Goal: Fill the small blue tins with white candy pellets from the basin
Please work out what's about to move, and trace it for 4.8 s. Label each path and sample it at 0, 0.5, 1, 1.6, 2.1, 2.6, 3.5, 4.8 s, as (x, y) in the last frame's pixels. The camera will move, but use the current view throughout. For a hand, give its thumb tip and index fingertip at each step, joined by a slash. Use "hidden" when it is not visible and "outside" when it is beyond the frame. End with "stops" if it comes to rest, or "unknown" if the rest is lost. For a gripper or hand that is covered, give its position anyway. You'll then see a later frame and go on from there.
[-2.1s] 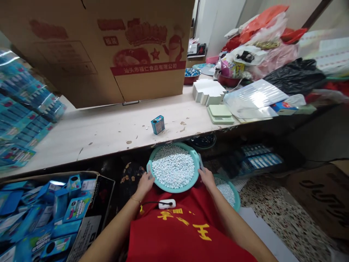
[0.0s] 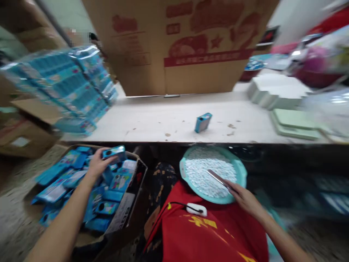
narrow metal scoop: hidden (229, 174) (218, 170) (224, 160) (223, 158) (221, 170) (222, 159) (223, 169)
small blue tin: (114, 154) (199, 163) (199, 161) (207, 161) (208, 160) (203, 162) (207, 162) (201, 163)
left hand: (120, 156)/(115, 150) (201, 158)/(196, 157) (200, 159)/(196, 155) (210, 165)/(210, 157) (211, 165)/(210, 157) (203, 158)/(199, 155) (212, 166)/(211, 158) (201, 162)/(198, 156)

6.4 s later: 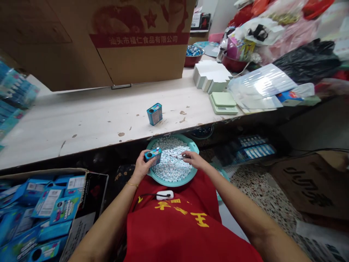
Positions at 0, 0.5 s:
narrow metal scoop: (179, 156) (169, 154)
small blue tin: (153, 156) (160, 157)
left hand: (155, 158)/(151, 152) (164, 160)/(162, 152)
right hand: (184, 161)/(180, 156) (177, 155)/(177, 154)

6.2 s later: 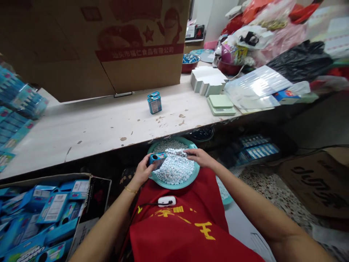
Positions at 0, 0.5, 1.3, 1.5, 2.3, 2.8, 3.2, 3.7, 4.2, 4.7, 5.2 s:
narrow metal scoop: (178, 151) (174, 155) (177, 163) (178, 161) (171, 154) (182, 162) (178, 161) (174, 154) (169, 155) (180, 163) (179, 158)
left hand: (154, 164)/(153, 154) (165, 163)/(166, 155) (160, 157)/(158, 155) (157, 157)/(155, 154) (164, 162)/(164, 153) (157, 158)/(154, 154) (155, 157)/(154, 156) (162, 164)/(160, 156) (164, 163)/(162, 155) (160, 164)/(157, 157) (151, 163)/(147, 155)
right hand: (187, 158)/(181, 153) (183, 154)/(181, 155) (180, 165)/(176, 163) (181, 165)/(178, 160) (179, 152)/(177, 152) (189, 164)/(186, 162) (181, 164)/(179, 160) (183, 157)/(179, 154) (175, 152)/(174, 150) (186, 165)/(184, 163) (184, 161)/(181, 157)

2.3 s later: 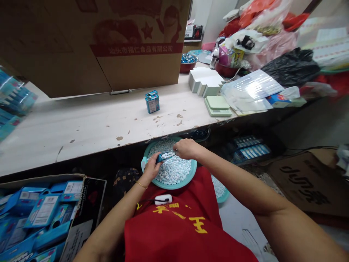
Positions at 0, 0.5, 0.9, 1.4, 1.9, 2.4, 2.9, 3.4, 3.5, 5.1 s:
narrow metal scoop: (169, 154) (179, 162) (175, 161) (172, 154) (167, 156) (178, 163) (176, 158) (169, 156) (167, 156) (171, 167)
small blue tin: (160, 158) (157, 161) (156, 161) (160, 161) (159, 160) (159, 161) (149, 159) (157, 160) (157, 161) (155, 108)
left hand: (161, 162)/(162, 154) (155, 158)/(152, 154) (152, 157)/(151, 156) (160, 164)/(158, 156) (161, 163)/(160, 155) (158, 164)/(154, 157) (149, 163)/(145, 155) (158, 164)/(158, 156) (158, 165)/(158, 156) (80, 194)/(67, 193)
right hand: (177, 153)/(175, 152) (186, 164)/(183, 162) (179, 164)/(176, 160) (181, 157)/(177, 154) (173, 153)/(172, 150) (183, 165)/(181, 163) (181, 162)/(178, 157) (177, 158)/(176, 157) (176, 157)/(175, 158) (177, 173)/(178, 169)

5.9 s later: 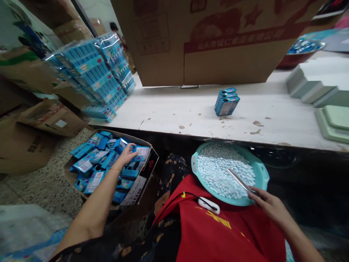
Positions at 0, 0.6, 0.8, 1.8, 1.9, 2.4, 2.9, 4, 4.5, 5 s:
narrow metal scoop: (242, 179) (252, 184) (243, 177) (238, 160) (238, 160) (250, 173) (235, 171) (236, 160) (231, 172) (234, 167)
small blue tin: (140, 153) (183, 188) (188, 185) (217, 158) (217, 159) (211, 159) (214, 160) (218, 161) (214, 161) (208, 154)
left hand: (139, 152)/(136, 146) (180, 191)/(186, 183) (185, 188)/(191, 180) (216, 163)/(217, 155) (216, 163)/(218, 155) (213, 162)/(209, 154) (214, 163)/(210, 155) (217, 166)/(220, 157) (216, 163)/(209, 156) (209, 160)/(205, 150)

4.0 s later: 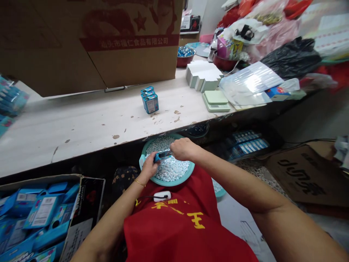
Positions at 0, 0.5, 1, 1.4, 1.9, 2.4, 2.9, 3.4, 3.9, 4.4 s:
narrow metal scoop: (165, 153) (173, 160) (172, 156) (167, 153) (168, 151) (173, 161) (172, 152) (162, 154) (173, 147) (182, 135)
small blue tin: (159, 157) (157, 159) (148, 156) (156, 157) (156, 157) (159, 158) (153, 157) (155, 158) (157, 155) (153, 119)
left hand: (159, 162)/(159, 153) (158, 160)/(152, 155) (150, 161)/(145, 154) (157, 161)/(156, 153) (157, 162)/(156, 153) (160, 160)/(155, 155) (153, 162)/(151, 154) (155, 163)/(155, 154) (158, 161)/(153, 153) (153, 123)/(150, 116)
right hand: (172, 153)/(172, 151) (179, 162)/(176, 160) (178, 160)/(176, 155) (177, 155)/(174, 152) (178, 152)/(177, 151) (172, 163)/(171, 159) (181, 156)/(176, 153) (170, 155)/(171, 154) (182, 149)/(178, 146) (194, 142)/(189, 137)

